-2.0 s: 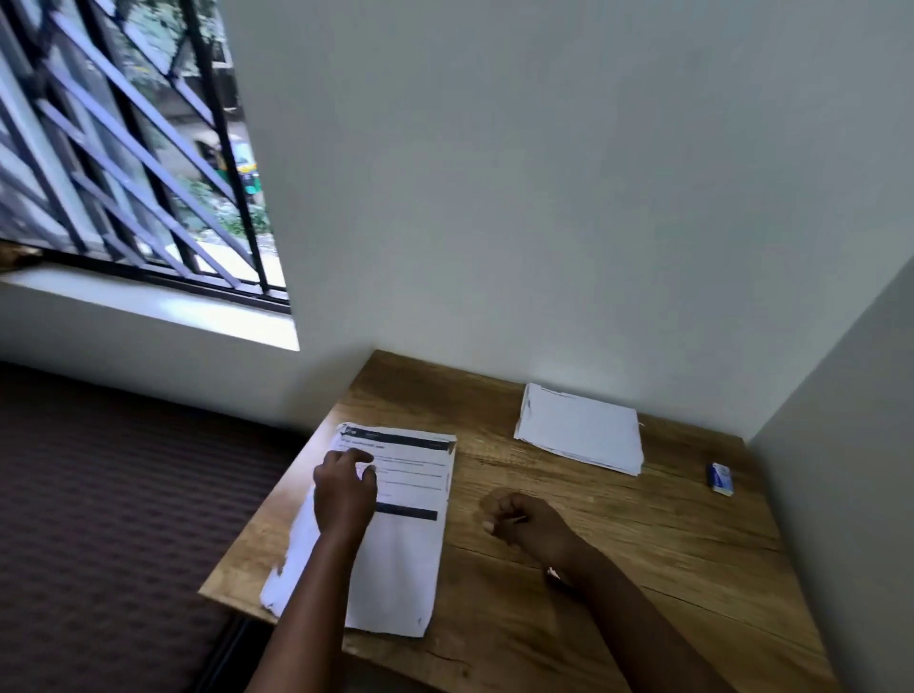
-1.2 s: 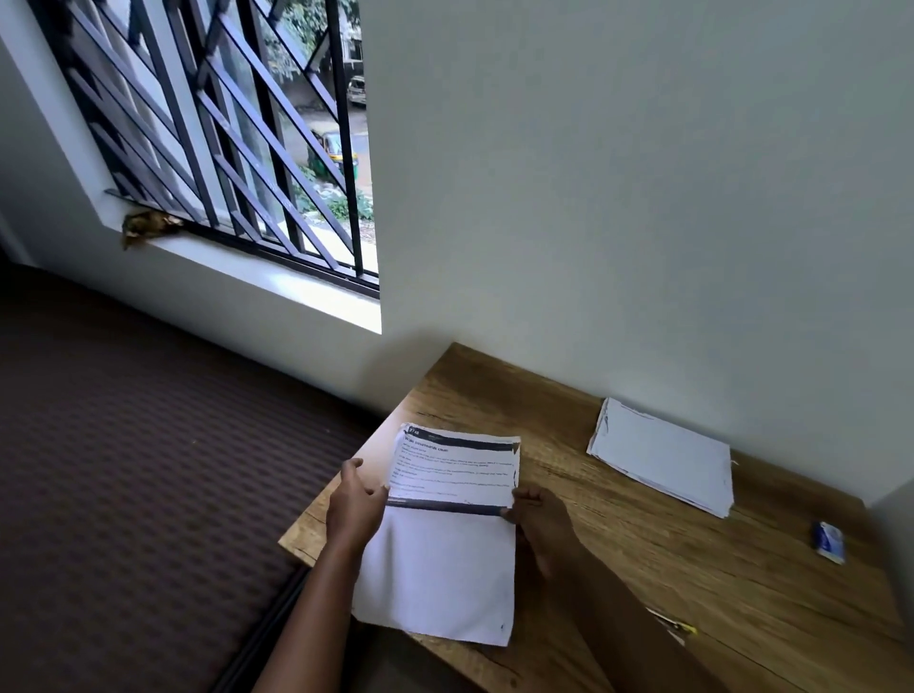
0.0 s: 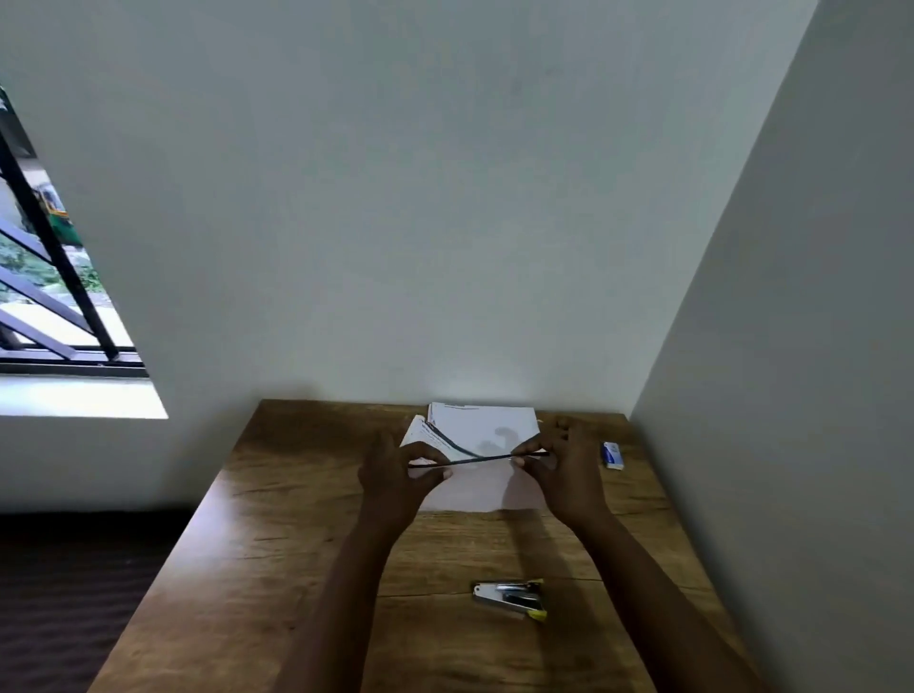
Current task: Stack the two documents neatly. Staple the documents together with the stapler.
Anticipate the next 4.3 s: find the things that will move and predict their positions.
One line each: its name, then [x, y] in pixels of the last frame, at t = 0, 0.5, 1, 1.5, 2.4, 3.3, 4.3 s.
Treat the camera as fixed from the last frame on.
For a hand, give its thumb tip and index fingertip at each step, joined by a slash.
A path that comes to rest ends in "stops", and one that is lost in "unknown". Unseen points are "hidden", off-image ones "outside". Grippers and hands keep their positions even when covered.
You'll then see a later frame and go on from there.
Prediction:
printed white paper documents: [476, 469] [477, 519] [539, 524] [539, 457] [503, 403] [506, 431] [502, 409]
metal stapler with yellow tips: [510, 597] [510, 597] [510, 597] [510, 597] [510, 597] [510, 597] [524, 536]
left hand: [451, 470]/[444, 463] [470, 473]/[470, 471] [490, 501]/[489, 493] [478, 450]/[483, 445] [466, 442]/[455, 419] [466, 476]/[436, 413] [472, 464]/[466, 421]
right hand: [516, 460]/[516, 453] [512, 457]/[511, 453] [563, 435]/[573, 437] [575, 456]/[578, 435] [561, 450]/[558, 440] [568, 470]/[563, 458] [513, 543]/[509, 519]

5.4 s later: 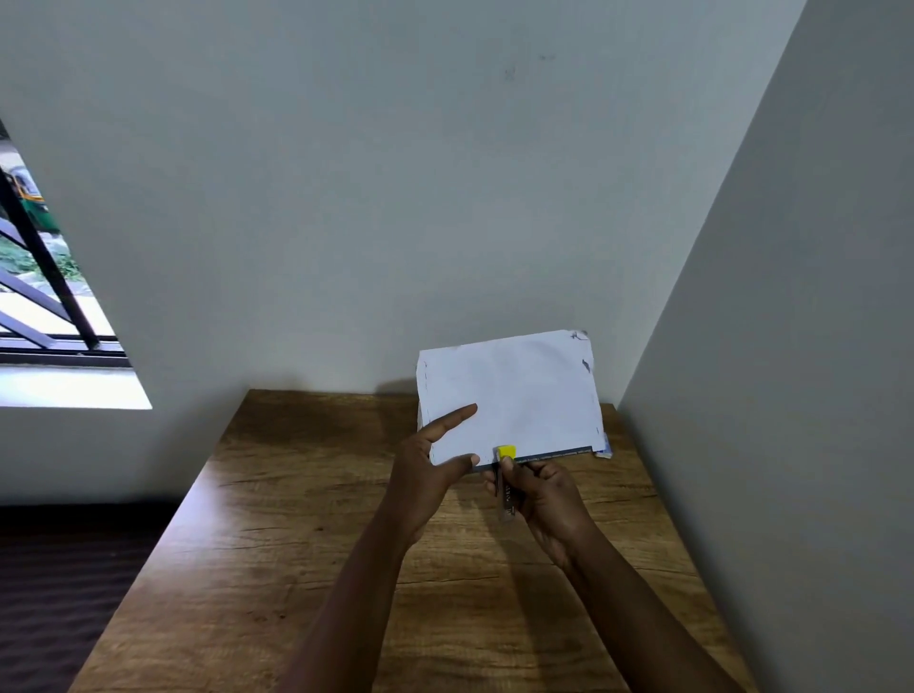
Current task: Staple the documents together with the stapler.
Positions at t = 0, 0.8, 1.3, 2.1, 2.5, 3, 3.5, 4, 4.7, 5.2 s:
printed white paper documents: [511, 396] [495, 402] [510, 444] [448, 402] [478, 391] [496, 391] [501, 390] [503, 394] [497, 399] [527, 450]
metal stapler with yellow tips: [507, 479] [609, 439] [618, 417] [566, 495] [514, 467] [518, 465] [517, 463] [517, 465] [621, 433] [643, 415]
left hand: [480, 455]/[474, 405] [470, 453]/[464, 408] [457, 414]/[463, 433] [456, 439]/[443, 420] [454, 448]/[444, 419] [465, 452]/[460, 424] [466, 452]/[460, 421] [467, 457]/[463, 425] [455, 443]/[454, 401] [447, 407]/[453, 431]
right hand: [503, 460]/[490, 455] [566, 463]/[574, 424] [581, 416]/[578, 408] [553, 459]/[542, 473] [518, 439]/[492, 448] [517, 443]/[502, 444] [510, 442]/[502, 442] [509, 442]/[504, 445] [574, 441]/[597, 393] [609, 401]/[605, 401]

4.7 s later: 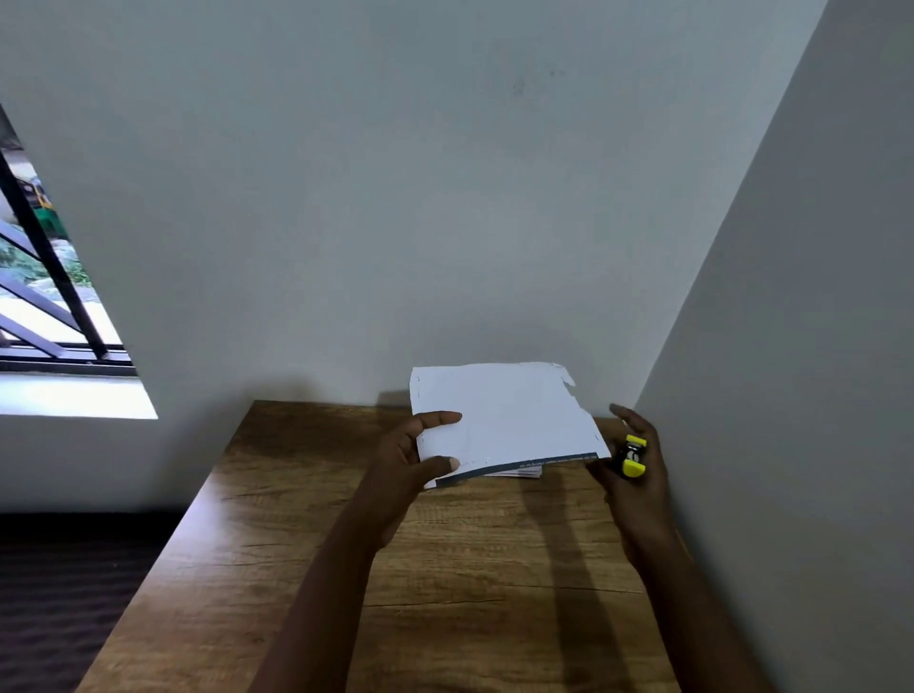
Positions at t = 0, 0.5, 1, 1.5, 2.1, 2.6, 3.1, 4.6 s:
printed white paper documents: [503, 417] [533, 471] [517, 415] [516, 419] [490, 392] [511, 397] [513, 401] [495, 423]
metal stapler with yellow tips: [631, 456] [654, 438] [654, 444] [622, 476] [527, 489] [539, 484] [538, 489] [613, 487]
left hand: [460, 462]/[459, 419] [452, 426]/[458, 450] [428, 408]/[443, 447] [488, 476]/[490, 432] [473, 462]/[472, 413] [481, 472]/[481, 425] [479, 477]/[481, 429] [438, 420]/[452, 435]
right hand: [582, 461]/[606, 412] [618, 422]/[614, 421] [615, 425]/[606, 417] [594, 451]/[615, 439] [531, 473]/[510, 458] [543, 466]/[522, 451] [534, 471]/[524, 455] [592, 486]/[587, 482]

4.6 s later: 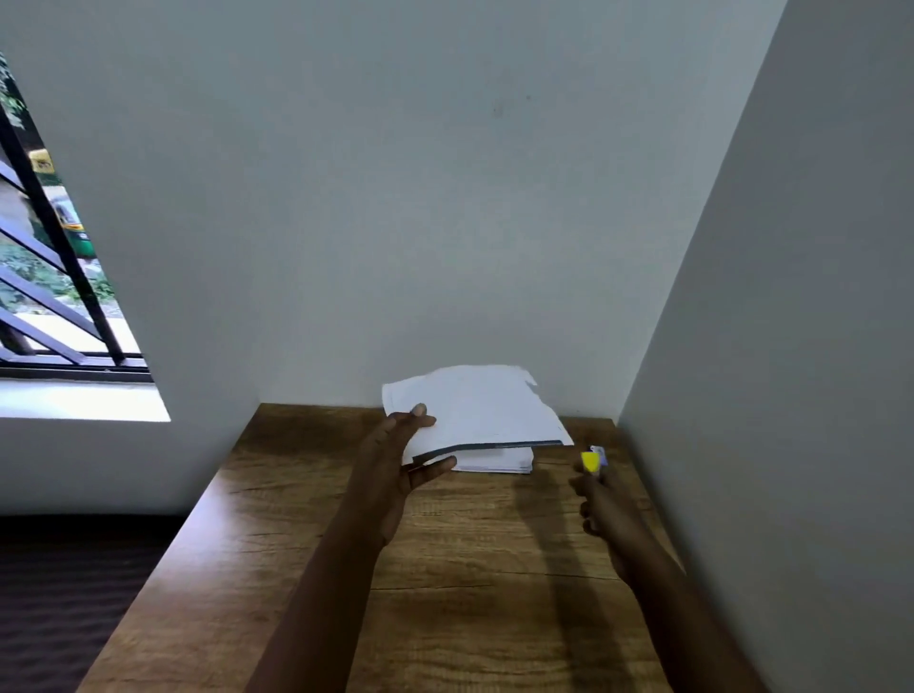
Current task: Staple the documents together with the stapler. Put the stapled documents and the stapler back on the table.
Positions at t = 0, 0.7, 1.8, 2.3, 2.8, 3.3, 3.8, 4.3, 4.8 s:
printed white paper documents: [476, 410] [464, 414] [488, 449] [482, 431] [475, 436] stops
metal stapler with yellow tips: [590, 473] [488, 584] [495, 582] [495, 582] [495, 582] [495, 582] [492, 581] [503, 573] [565, 475]
left hand: [423, 407]/[437, 422] [444, 444]/[439, 421] [443, 480]/[447, 463] [452, 472]/[441, 442] [438, 463]/[428, 437] [458, 494]/[417, 434] [476, 565]/[453, 553] [515, 596]/[489, 560] [576, 498]/[555, 465]
right hand: [571, 473]/[567, 469] [481, 613]/[489, 557] [551, 476]/[543, 462] [520, 474]/[527, 440] [503, 482]/[516, 444] [515, 509]/[521, 439] [488, 580]/[496, 540] [507, 585]/[513, 584] [569, 503]/[563, 489]

